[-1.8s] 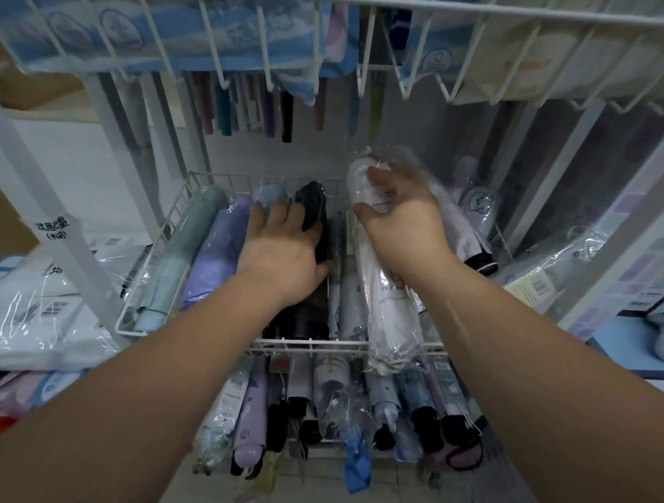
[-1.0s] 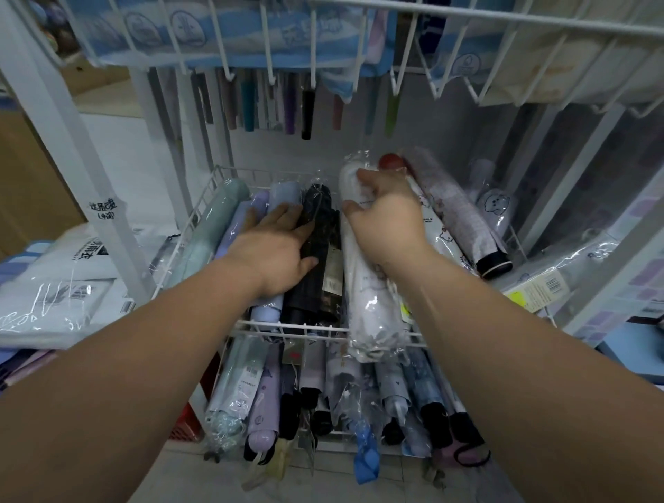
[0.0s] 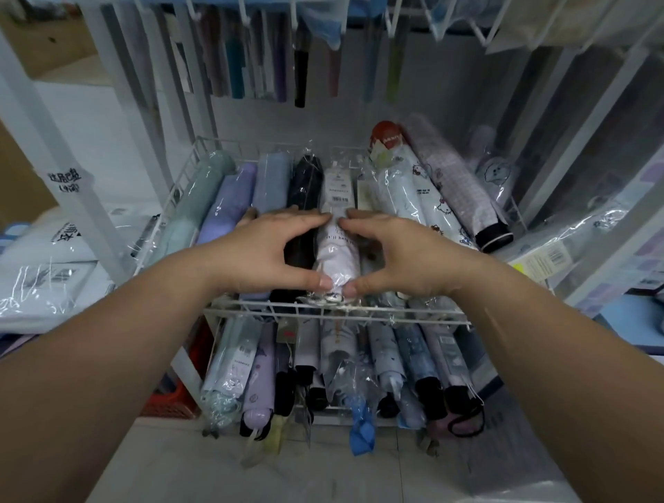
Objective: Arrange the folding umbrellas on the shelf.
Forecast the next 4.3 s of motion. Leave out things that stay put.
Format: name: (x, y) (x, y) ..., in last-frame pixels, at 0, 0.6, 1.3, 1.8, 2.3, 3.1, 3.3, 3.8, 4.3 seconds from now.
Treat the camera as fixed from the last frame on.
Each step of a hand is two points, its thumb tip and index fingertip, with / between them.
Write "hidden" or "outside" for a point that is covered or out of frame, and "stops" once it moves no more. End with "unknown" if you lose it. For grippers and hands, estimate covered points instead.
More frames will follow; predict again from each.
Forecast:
white folding umbrella in plastic wrap: (336, 236) (339, 256) stops
pale blue folding umbrella with dark green patch: (396, 202) (396, 202) (424, 219) (403, 178) (327, 223) (268, 197) (241, 196) (232, 210) (197, 263)
Hello Kitty folding umbrella with red end: (425, 192) (425, 192) (426, 185) (427, 196) (404, 199) (411, 176) (359, 169) (323, 184) (353, 218)
pink folding umbrella with black handle: (454, 181) (454, 181) (457, 171) (453, 169) (440, 172) (439, 147) (372, 126) (329, 152) (348, 170)
left hand: (333, 280)/(329, 212) (355, 252)/(341, 216) (430, 223)/(418, 171) (391, 162)/(408, 106) (351, 213)/(343, 164) (251, 221)/(276, 173) (228, 207)/(260, 169) (292, 221)/(290, 161) (357, 233)/(351, 188)
right hand: (343, 295)/(339, 213) (378, 233)/(377, 211) (430, 232)/(438, 186) (419, 251)/(436, 188) (394, 245)/(425, 191) (395, 224)/(427, 167) (357, 219)/(369, 149) (311, 195)/(335, 142) (431, 208)/(440, 190)

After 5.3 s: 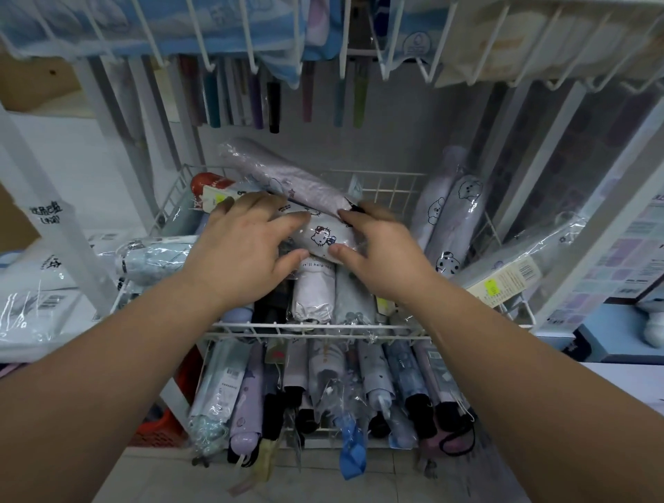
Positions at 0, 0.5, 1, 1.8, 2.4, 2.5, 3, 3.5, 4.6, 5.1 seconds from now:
Hello Kitty folding umbrella with red end: (280, 218) (231, 224) (240, 224) (248, 228) (248, 228) (248, 228) (226, 222) (230, 230) (224, 234) (224, 234)
pink folding umbrella with black handle: (290, 181) (279, 172) (275, 180) stops
pale grey folding umbrella with yellow price tag: (503, 275) (503, 275) (545, 256) (524, 258) (467, 230) (477, 222) (379, 222) (320, 203) (325, 204) (325, 204)
lilac folding umbrella with cartoon print: (434, 205) (434, 205) (434, 205) (434, 205) (434, 205) (434, 205) (434, 205) (434, 205) (443, 212) (437, 224)
lilac folding umbrella with round bear logo: (456, 226) (456, 226) (456, 226) (456, 226) (456, 226) (456, 226) (456, 226) (456, 226) (467, 237) (472, 238)
left hand: (304, 255)/(300, 219) (331, 255)/(326, 210) (359, 279)/(350, 238) (435, 284)/(424, 248) (439, 277)/(440, 219) (439, 277)/(442, 213) (347, 244)/(326, 217) (320, 265)/(298, 210) (436, 227)/(444, 185) (437, 232)/(439, 173)
right hand: (330, 246)/(340, 207) (343, 235)/(349, 213) (428, 273)/(448, 261) (455, 286)/(461, 251) (442, 254)/(481, 200) (446, 246)/(494, 192) (371, 229)/(384, 189) (322, 216)/(323, 185) (435, 261)/(461, 204) (447, 256)/(468, 197)

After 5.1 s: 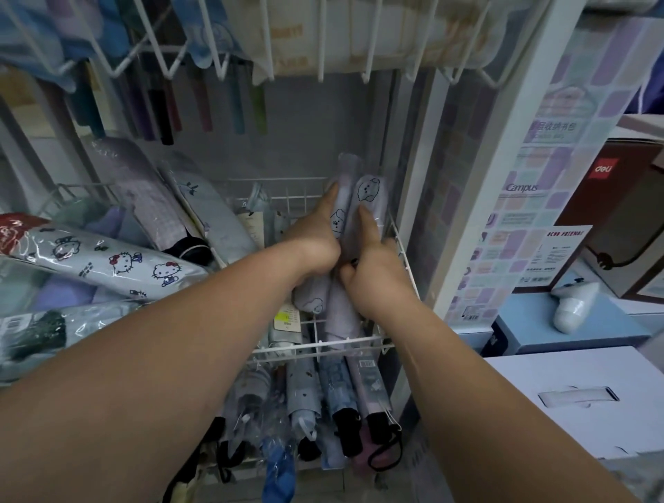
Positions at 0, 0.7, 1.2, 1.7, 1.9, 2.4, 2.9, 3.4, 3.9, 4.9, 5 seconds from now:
pink folding umbrella with black handle: (150, 199) (150, 199) (150, 199) (150, 199) (150, 199) (150, 199) (150, 199) (150, 199) (150, 199) (170, 188) (192, 193)
pale grey folding umbrella with yellow price tag: (213, 218) (213, 218) (213, 218) (213, 218) (222, 230) (215, 219) (321, 225) (366, 251) (348, 251) (346, 229) (346, 229)
lilac folding umbrella with cartoon print: (332, 230) (312, 276) (324, 273) (316, 301) stops
lilac folding umbrella with round bear logo: (358, 244) (353, 259) (356, 267) (332, 239) (332, 239) (332, 239) (332, 239) hidden hidden hidden hidden
left hand: (341, 238)/(337, 177) (323, 278)/(312, 249) (326, 296)/(327, 285) (283, 260)/(288, 256) (190, 234)/(195, 226) (187, 246)/(184, 213) (305, 222)/(308, 185) (359, 260)/(361, 231) (311, 248)/(319, 213) (181, 209)/(171, 172) (205, 209)/(192, 171)
right hand: (348, 263)/(363, 199) (356, 283)/(338, 234) (359, 267)/(356, 258) (323, 249)/(317, 237) (237, 218)/(245, 209) (210, 228)/(203, 191) (323, 230)/(325, 188) (370, 271)/(361, 245) (345, 244)/(338, 222) (190, 204)/(195, 184) (215, 202)/(221, 179)

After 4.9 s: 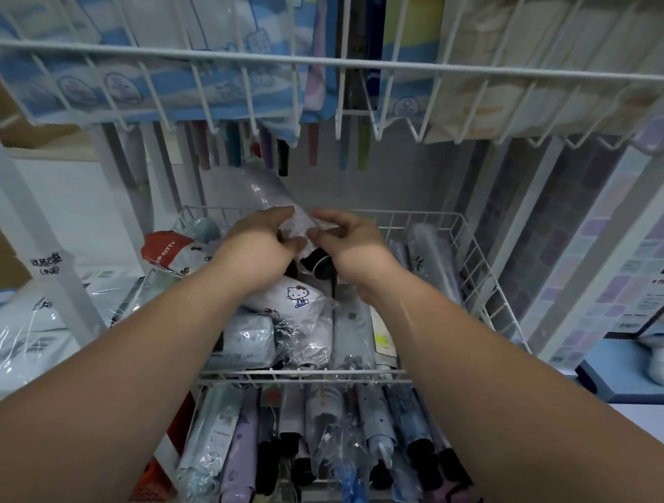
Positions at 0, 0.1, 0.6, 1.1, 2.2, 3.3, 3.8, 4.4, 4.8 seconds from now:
Hello Kitty folding umbrella with red end: (233, 278) (233, 278) (233, 278) (233, 278) (233, 278) (233, 278) (245, 282) (300, 266) (394, 265)
pink folding umbrella with black handle: (290, 216) (313, 222) (410, 283) (404, 289) (439, 290) (438, 288) (428, 281) stops
left hand: (304, 235)/(293, 202) (328, 237)/(314, 203) (407, 307)/(407, 266) (411, 340)/(398, 268) (453, 307)/(442, 257) (400, 299)/(392, 265) (274, 279)/(238, 258) (298, 268)/(275, 236) (395, 262)/(392, 232)
right hand: (309, 231)/(311, 213) (335, 231)/(337, 210) (417, 309)/(417, 257) (422, 308)/(413, 278) (475, 275)/(466, 260) (432, 273)/(427, 249) (264, 289)/(273, 267) (320, 279)/(304, 247) (400, 287)/(395, 258)

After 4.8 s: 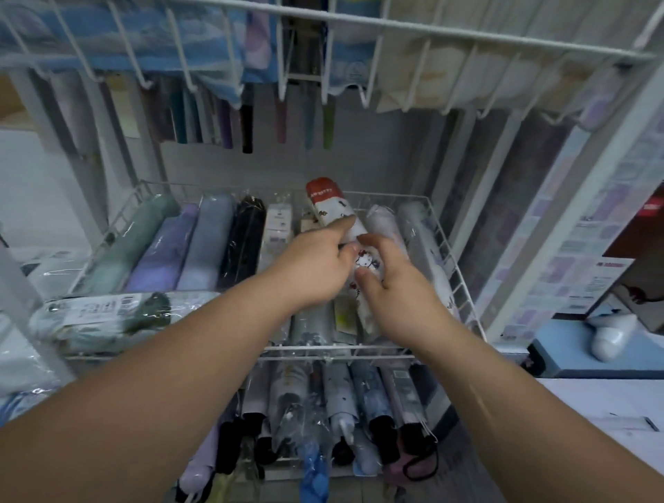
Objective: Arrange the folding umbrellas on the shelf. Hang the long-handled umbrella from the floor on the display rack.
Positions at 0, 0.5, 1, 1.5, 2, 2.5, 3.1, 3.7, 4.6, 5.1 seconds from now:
pale blue folding umbrella with dark green patch: (140, 316) (140, 316) (153, 322) (168, 304) (300, 258) (420, 241) (423, 254) (440, 270) hidden hidden
Hello Kitty folding umbrella with red end: (355, 244) (350, 269) (353, 258) (353, 258) (353, 258) (353, 258) (353, 258) (353, 258) hidden hidden
left hand: (355, 240)/(355, 211) (339, 271)/(351, 250) (203, 249)/(216, 252) (200, 277)/(194, 280) (288, 267)/(291, 227) (423, 262)/(411, 230) (427, 289)/(405, 229) (439, 318)/(421, 263) outside outside
right hand: (359, 265)/(356, 236) (336, 301)/(349, 264) (199, 324)/(214, 268) (204, 319)/(202, 273) (323, 257)/(351, 219) (423, 243)/(427, 215) (432, 257)/(422, 233) (465, 329)/(457, 297) outside outside

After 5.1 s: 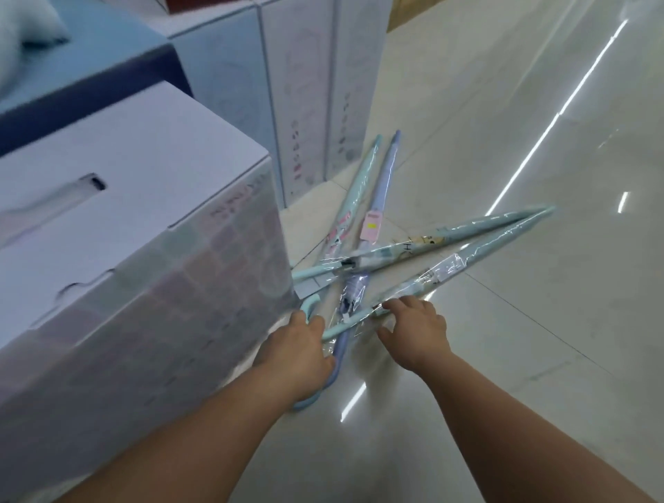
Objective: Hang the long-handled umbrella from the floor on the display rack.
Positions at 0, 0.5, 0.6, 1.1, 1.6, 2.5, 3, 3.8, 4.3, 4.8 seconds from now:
long mint umbrella with hooked handle: (436, 275) (432, 281) (434, 282) (467, 357) hidden hidden hidden hidden hidden hidden
left hand: (334, 353)/(321, 326) (328, 355)/(326, 345) (332, 352)/(326, 348) (334, 373)/(339, 358) unknown
right hand: (379, 323)/(382, 303) (402, 312)/(383, 292) (406, 308)/(392, 300) (432, 358)/(434, 344) unknown

